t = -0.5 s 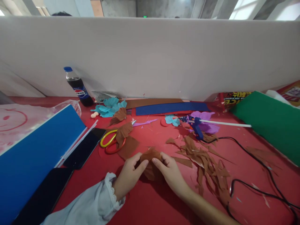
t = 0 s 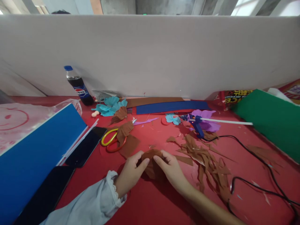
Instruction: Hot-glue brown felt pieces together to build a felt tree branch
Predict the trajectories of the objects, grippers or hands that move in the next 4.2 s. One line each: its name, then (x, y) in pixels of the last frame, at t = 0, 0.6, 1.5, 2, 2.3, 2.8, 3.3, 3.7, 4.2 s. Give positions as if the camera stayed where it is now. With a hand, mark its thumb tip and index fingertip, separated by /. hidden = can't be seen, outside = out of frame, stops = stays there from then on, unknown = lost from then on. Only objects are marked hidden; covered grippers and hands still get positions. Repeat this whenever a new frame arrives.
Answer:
left hand: (149, 160)/(149, 162) (149, 158)/(149, 163) (148, 158)/(146, 165) (147, 157)/(142, 166) (147, 155)/(145, 164) (149, 160)/(149, 164) (148, 159)/(142, 165) (147, 156)/(141, 162) (144, 156)/(138, 160)
right hand: (154, 157)/(153, 160) (154, 156)/(158, 161) (153, 156)/(155, 161) (154, 155)/(160, 163) (156, 152)/(161, 162) (158, 150)/(161, 159) (158, 149)/(161, 158) (160, 149)/(162, 158) (155, 159)/(154, 157)

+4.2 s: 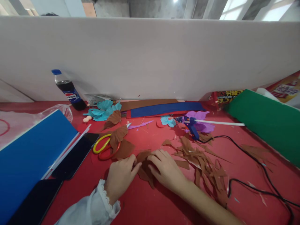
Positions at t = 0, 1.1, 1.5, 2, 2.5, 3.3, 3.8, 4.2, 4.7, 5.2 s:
left hand: (139, 163)/(133, 167) (136, 160)/(135, 153) (136, 159)/(135, 157) (136, 162)/(138, 161) (137, 160)/(135, 164) (138, 160)/(135, 162) (137, 161)/(135, 164) stops
right hand: (151, 165)/(149, 163) (151, 166)/(148, 164) (150, 167)/(148, 164) (150, 166)/(148, 164) (151, 159)/(149, 162) (140, 156)/(140, 156) (141, 157)/(140, 156) (142, 157)/(141, 157) (140, 155)/(142, 156) (145, 150)/(145, 151)

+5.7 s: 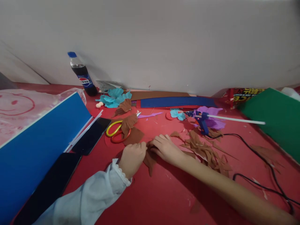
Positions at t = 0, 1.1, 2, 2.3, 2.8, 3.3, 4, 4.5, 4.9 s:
brown felt leaf piece: (150, 157) (150, 156) (151, 146) (150, 147) (152, 149) stops
left hand: (145, 147)/(142, 151) (145, 149)/(142, 150) (146, 153)/(142, 155) (145, 152)/(142, 155) (145, 152)/(143, 154) (148, 155)/(145, 156) (148, 156)/(146, 159) (149, 156)/(146, 157) (149, 155)/(146, 156)
right hand: (152, 150)/(151, 148) (157, 146)/(158, 146) (153, 153)/(154, 153) (154, 151)/(154, 153) (159, 150)/(160, 151) (157, 157)/(158, 157) (158, 158)/(158, 157) (159, 156)/(160, 158) (161, 156)/(163, 159)

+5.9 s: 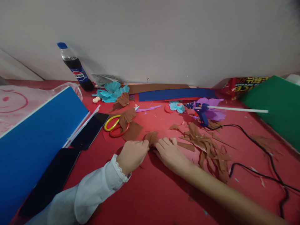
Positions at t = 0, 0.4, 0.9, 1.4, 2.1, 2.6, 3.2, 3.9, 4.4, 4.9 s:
brown felt leaf piece: (151, 139) (152, 139) (151, 140) (152, 141) (151, 140) (150, 140) (151, 140) (153, 146) stops
right hand: (157, 149)/(159, 151) (156, 146)/(156, 151) (158, 146)/(159, 149) (163, 149)/(164, 151) (154, 147)/(154, 146) (152, 148)/(154, 146) (157, 145)/(159, 146) (157, 144)/(154, 142) (151, 141)/(150, 142) (153, 137)/(153, 139)

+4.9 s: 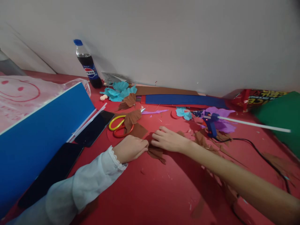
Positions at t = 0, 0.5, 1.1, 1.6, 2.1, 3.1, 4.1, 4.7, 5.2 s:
brown felt leaf piece: hidden hidden hidden hidden hidden hidden hidden (172, 128) (163, 118)
left hand: (148, 149)/(144, 149) (148, 148)/(144, 148) (148, 148)/(145, 147) (148, 148)/(146, 147) (148, 148)/(145, 148) (148, 143)/(145, 144) (149, 141)/(152, 145) (144, 143)/(151, 146) (144, 143)/(153, 145)
right hand: (156, 142)/(156, 143) (165, 138)/(165, 139) (152, 142)/(148, 143) (152, 143)/(150, 143) (151, 141)/(151, 143) (158, 139)/(156, 140) (161, 143)/(161, 144) (180, 122)/(181, 123) (173, 120)/(170, 119)

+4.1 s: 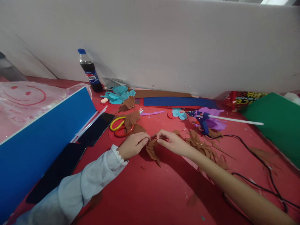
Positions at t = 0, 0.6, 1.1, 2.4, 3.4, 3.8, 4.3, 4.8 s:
brown felt leaf piece: (152, 149) (150, 152) (150, 151) (151, 149) (151, 143) stops
brown felt leaf piece: hidden (168, 125) (160, 118) (159, 125) stops
blue hot glue gun: (203, 119) (203, 119) (203, 119) (200, 117) (177, 137) (166, 142) stops
left hand: (148, 138)/(151, 143) (143, 141)/(150, 143) (144, 141)/(152, 143) (145, 140)/(152, 140) (137, 136)/(147, 138) stops
right hand: (159, 141)/(159, 141) (176, 121)/(176, 122) (170, 120)/(167, 119) (197, 122)/(198, 121) (176, 146)/(174, 142) (167, 150)/(165, 146) stops

